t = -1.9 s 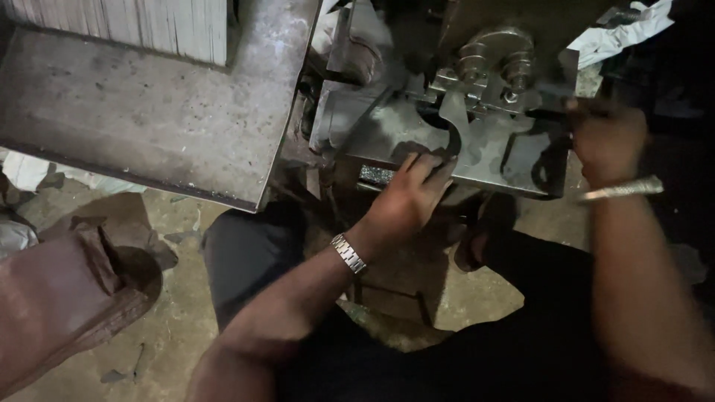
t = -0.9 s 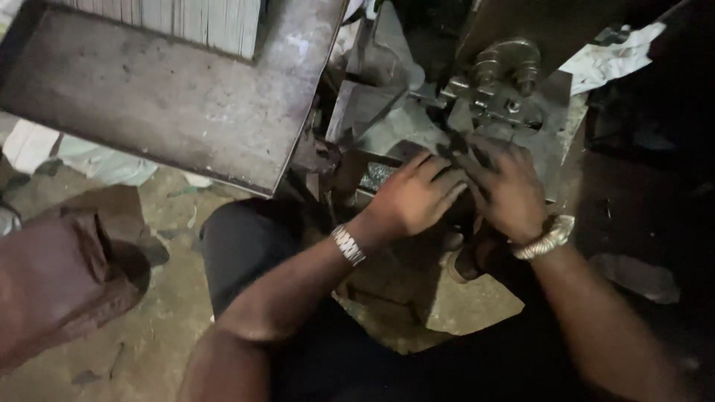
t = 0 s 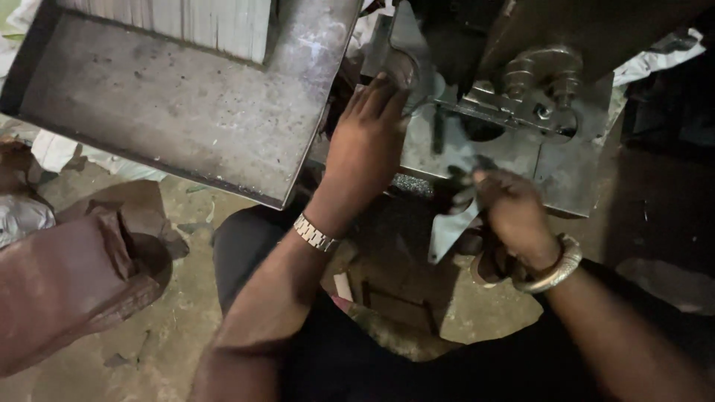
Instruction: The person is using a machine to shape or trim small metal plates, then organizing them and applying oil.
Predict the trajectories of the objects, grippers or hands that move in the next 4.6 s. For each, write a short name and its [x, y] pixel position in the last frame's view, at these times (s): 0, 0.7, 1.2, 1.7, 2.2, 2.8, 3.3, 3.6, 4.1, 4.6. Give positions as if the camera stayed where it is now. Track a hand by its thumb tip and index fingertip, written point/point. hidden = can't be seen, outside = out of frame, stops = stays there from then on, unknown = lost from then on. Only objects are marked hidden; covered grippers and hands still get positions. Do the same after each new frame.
curved grey metal plate: [467, 199] [487, 166] [486, 174] [580, 148] hidden hidden hidden hidden hidden hidden
curved grey metal plate: [418, 69] [435, 92] [462, 155] [506, 149] [503, 153] [499, 183] [490, 162] [489, 162] [489, 169] [589, 148]
left hand: [402, 124]/[406, 91] [403, 147]/[415, 114] [443, 193]/[454, 179] [467, 202]/[485, 170] [467, 203]/[483, 171] [440, 186]/[446, 146] [444, 204]/[440, 198] [456, 229]/[451, 216] [447, 214]/[441, 209] [449, 209]/[442, 206]
right hand: [477, 172]/[462, 185] [500, 139]/[489, 161] [511, 158]/[504, 169] [628, 143]/[633, 138] [595, 124]/[616, 119] [510, 195]/[508, 194] [497, 134]/[489, 151] [495, 132]/[485, 146] [498, 143]/[489, 161] [617, 141]/[619, 142]

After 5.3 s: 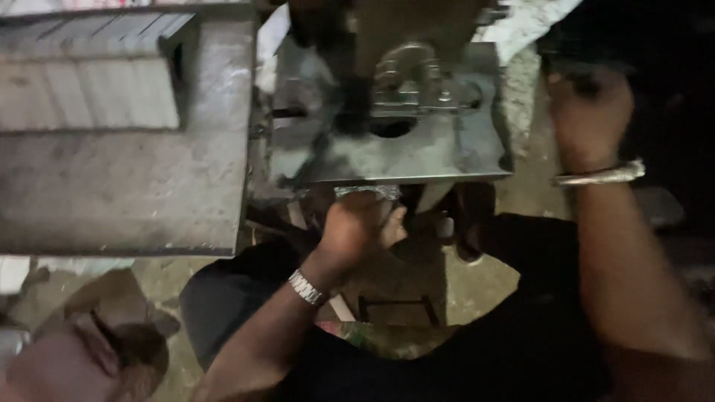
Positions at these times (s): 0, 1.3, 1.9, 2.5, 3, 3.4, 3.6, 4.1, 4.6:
orange oil can: hidden outside [713, 381] [429, 240] [434, 210] [430, 206] [430, 206] [430, 207] [435, 212]
right hand: [555, 79]/[570, 68] outside outside [485, 197]/[472, 229] [477, 201]/[454, 214] [463, 209]/[454, 234] [465, 209]/[450, 227] [463, 216]/[458, 237] [469, 217]/[450, 231]

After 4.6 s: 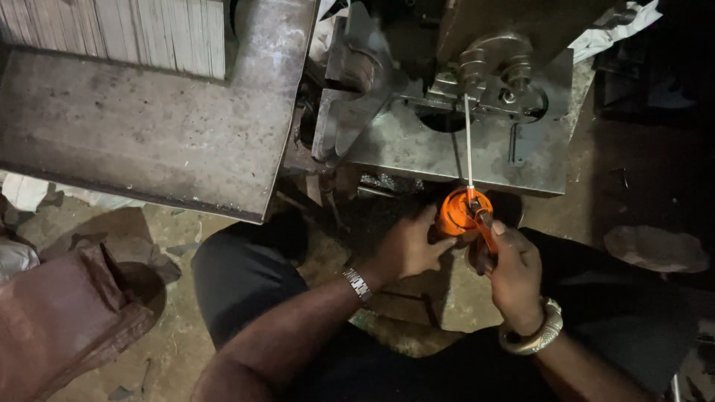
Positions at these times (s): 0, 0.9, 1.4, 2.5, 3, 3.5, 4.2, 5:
orange oil can: [464, 212] [459, 210] [493, 254] outside outside outside hidden hidden
curved grey metal plate: hidden hidden hidden hidden hidden hidden [347, 104] [457, 153]
left hand: [454, 246]/[436, 211] [448, 243]/[431, 209] [459, 283]/[453, 220] unknown
right hand: [498, 225]/[474, 234] [486, 223]/[471, 237] [545, 275]/[534, 288] outside outside outside [556, 203]/[562, 190] [498, 165]/[502, 155]

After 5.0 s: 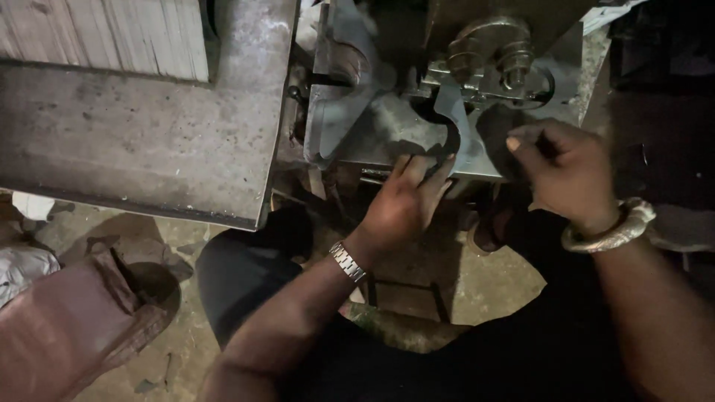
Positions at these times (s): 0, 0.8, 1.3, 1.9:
curved grey metal plate: [467, 134] [460, 138] [457, 204] [463, 148]
left hand: [444, 191]/[451, 158] [436, 199]/[434, 188] [452, 224]/[445, 183] [366, 124]/[358, 86]
right hand: [511, 144]/[515, 134] [440, 180]/[439, 146] [467, 218]/[460, 194] [471, 122]/[462, 146]

